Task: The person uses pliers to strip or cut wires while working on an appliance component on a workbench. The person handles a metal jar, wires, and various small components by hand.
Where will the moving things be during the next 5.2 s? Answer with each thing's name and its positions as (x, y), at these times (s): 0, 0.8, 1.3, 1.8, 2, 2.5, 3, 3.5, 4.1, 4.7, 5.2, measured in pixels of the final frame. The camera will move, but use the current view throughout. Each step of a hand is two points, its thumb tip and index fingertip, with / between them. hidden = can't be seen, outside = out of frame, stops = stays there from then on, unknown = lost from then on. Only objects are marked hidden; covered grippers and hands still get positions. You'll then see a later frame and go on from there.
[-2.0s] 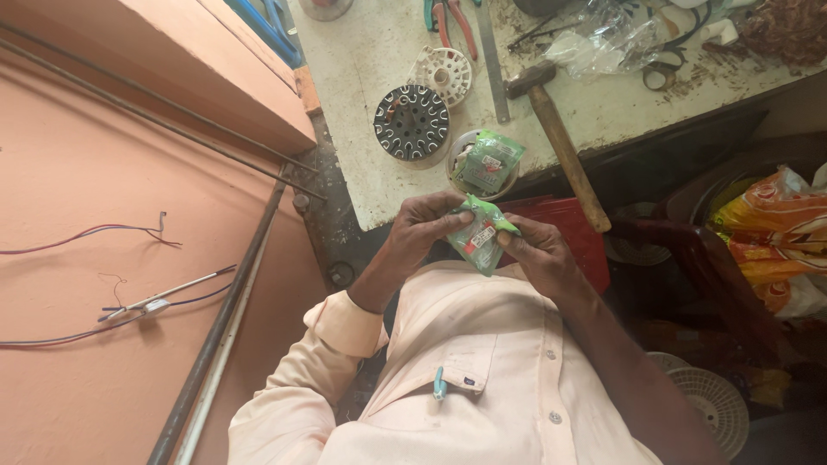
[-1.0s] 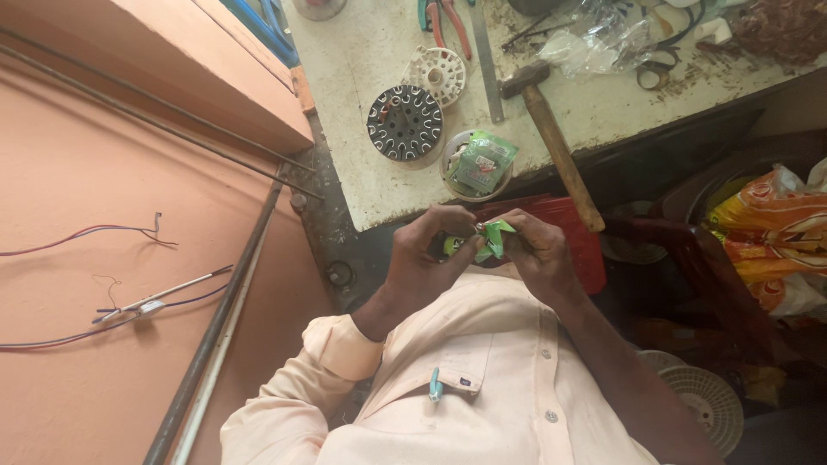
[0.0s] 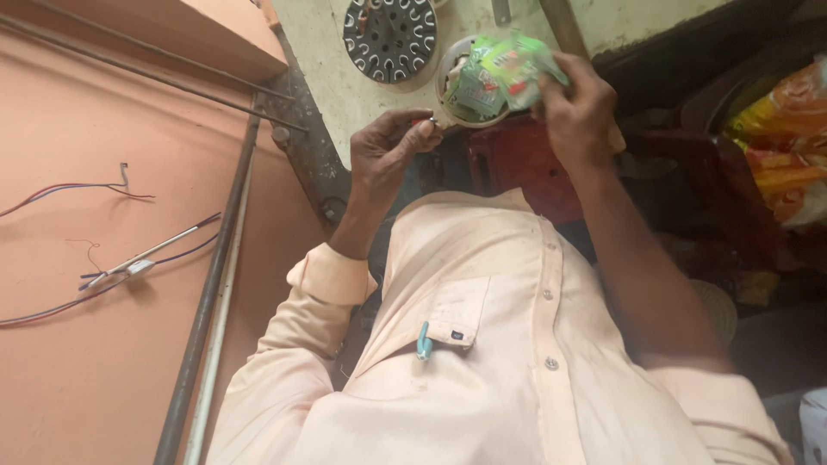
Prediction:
green plastic packet: (517, 68) (469, 98) (483, 91) (494, 118) (496, 124) (542, 221) (634, 177) hidden hidden hidden hidden
round white plastic container: (472, 84) (472, 84) (472, 84) (489, 113) (495, 124) (558, 225) (654, 179) hidden hidden hidden hidden
small metal shaft with red sleeve: (433, 121) hidden hidden hidden hidden (509, 124) hidden hidden hidden (412, 338) (262, 394)
left hand: (424, 128)/(428, 115) (439, 114)/(443, 97) (452, 117)/(461, 99) (462, 124)/(469, 110) (472, 122)/(480, 110) (501, 126)/(505, 115) (542, 81)/(542, 74) (530, 120)/(531, 110) (529, 149)/(528, 141) (411, 342)/(420, 329) (243, 405)/(236, 394)
right hand: (543, 75)/(541, 53) (489, 92)/(492, 83) (468, 114)/(479, 83) (513, 142)/(531, 114) (512, 144)/(519, 125) (560, 241)/(567, 218) (644, 192)/(659, 182) (666, 55)/(675, 47) (627, 165)/(629, 158) (552, 304)/(555, 288) (280, 393)/(279, 370)

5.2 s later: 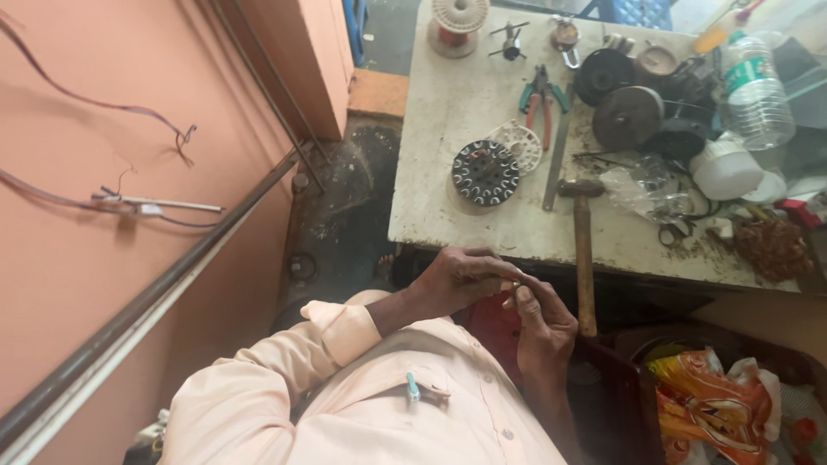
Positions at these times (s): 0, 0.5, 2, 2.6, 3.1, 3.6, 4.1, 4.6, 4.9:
small metal shaft with red sleeve: (514, 285) (499, 157) outside outside outside outside outside outside outside
left hand: (503, 287)/(518, 272) (483, 153)/(505, 139) outside outside outside outside outside outside outside
right hand: (521, 292)/(514, 276) (517, 173)/(511, 165) outside outside outside outside outside outside outside

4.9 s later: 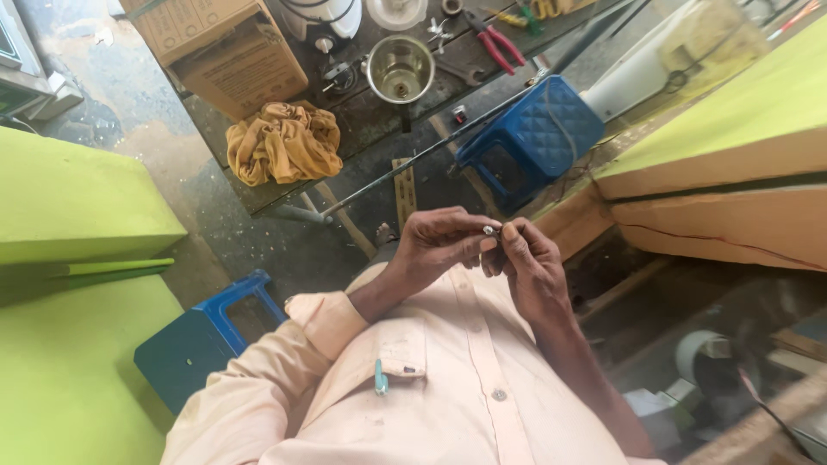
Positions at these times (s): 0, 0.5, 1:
small metal shaft with red sleeve: (491, 231) (447, 113) (455, 62)
left hand: (484, 244)/(495, 228) (447, 120)/(447, 103) (456, 74)/(449, 62)
right hand: (514, 230)/(495, 242) (462, 113)/(449, 123) (465, 56)/(455, 68)

